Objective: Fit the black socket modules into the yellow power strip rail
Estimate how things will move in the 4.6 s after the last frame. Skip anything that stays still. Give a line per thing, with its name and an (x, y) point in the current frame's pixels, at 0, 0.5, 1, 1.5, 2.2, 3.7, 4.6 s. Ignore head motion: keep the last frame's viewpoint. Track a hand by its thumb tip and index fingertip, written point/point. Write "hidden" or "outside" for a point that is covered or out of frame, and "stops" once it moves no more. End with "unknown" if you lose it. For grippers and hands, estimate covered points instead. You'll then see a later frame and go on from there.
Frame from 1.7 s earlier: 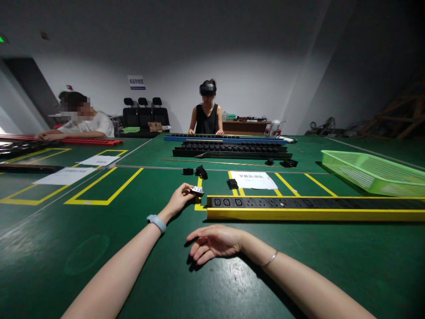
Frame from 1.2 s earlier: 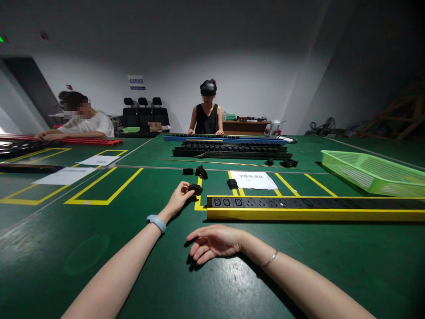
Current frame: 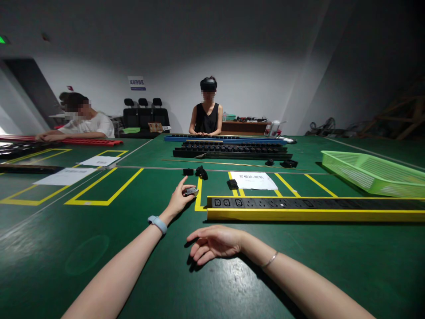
left hand: (195, 195)/(188, 176) (195, 196)/(190, 177) (194, 189)/(192, 184) (190, 188)/(191, 185) (216, 220)/(215, 196) (214, 219)/(214, 198) (210, 217)/(211, 192)
right hand: (198, 236)/(188, 241) (198, 236)/(188, 242) (198, 236)/(188, 241) (198, 231)/(191, 231) (211, 215)/(203, 211) (207, 215)/(209, 200) (212, 211)/(214, 199)

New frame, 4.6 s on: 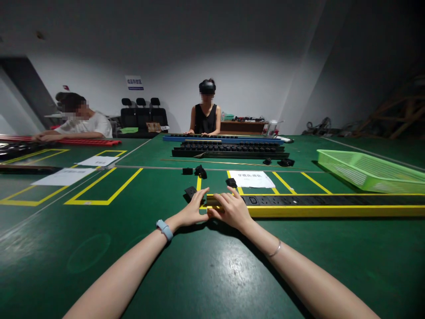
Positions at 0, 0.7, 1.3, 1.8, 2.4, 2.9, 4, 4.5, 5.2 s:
black socket module with pin holes: (190, 192) (193, 194) (200, 201) (200, 204) (201, 204) (202, 202) (209, 201) stops
left hand: (209, 214)/(210, 190) (193, 193)/(189, 186) (201, 195)/(202, 193) (202, 196)/(203, 195) (203, 196)/(204, 195) (197, 199)/(205, 194) (204, 201)/(207, 194) (206, 201)/(207, 197) (206, 201)/(206, 204)
right hand: (212, 209)/(213, 197) (203, 234)/(202, 234) (204, 230)/(204, 232) stops

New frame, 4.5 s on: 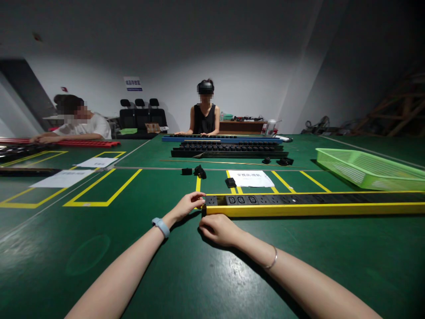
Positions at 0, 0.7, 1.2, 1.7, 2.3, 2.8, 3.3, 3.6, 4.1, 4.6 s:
black socket module with pin holes: (211, 201) (211, 201) (212, 201) (216, 201) (220, 201) (221, 200) hidden hidden hidden hidden
left hand: (206, 201)/(207, 197) (206, 201)/(206, 204) (206, 202)/(207, 203) (206, 203)/(210, 202) (207, 207)/(215, 202) (206, 207)/(214, 204) (201, 207)/(205, 207) (202, 208)/(206, 207) (204, 215)/(210, 214) unknown
right hand: (204, 230)/(203, 232) (204, 230)/(203, 232) (204, 230)/(204, 232) (204, 230)/(203, 232) (204, 230)/(204, 232) (204, 230)/(203, 232) (209, 211)/(204, 208) (210, 210)/(208, 210) (212, 210)/(213, 211) (212, 212)/(214, 208)

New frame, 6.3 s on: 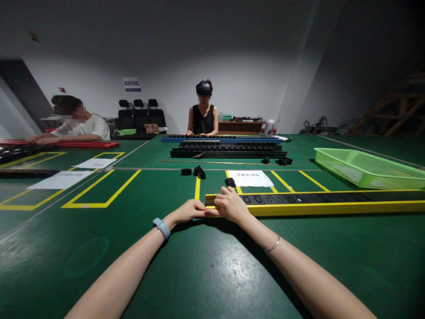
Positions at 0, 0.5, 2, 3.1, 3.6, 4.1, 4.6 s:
black socket module: (230, 182) (230, 182) (230, 181) (196, 190) (198, 193) (196, 195) (197, 199)
right hand: (208, 210)/(220, 209) (212, 206)/(221, 209) (226, 187)/(227, 182) (200, 193)/(198, 185) (213, 181)/(209, 179) (226, 185)/(225, 186) (225, 186)/(225, 187)

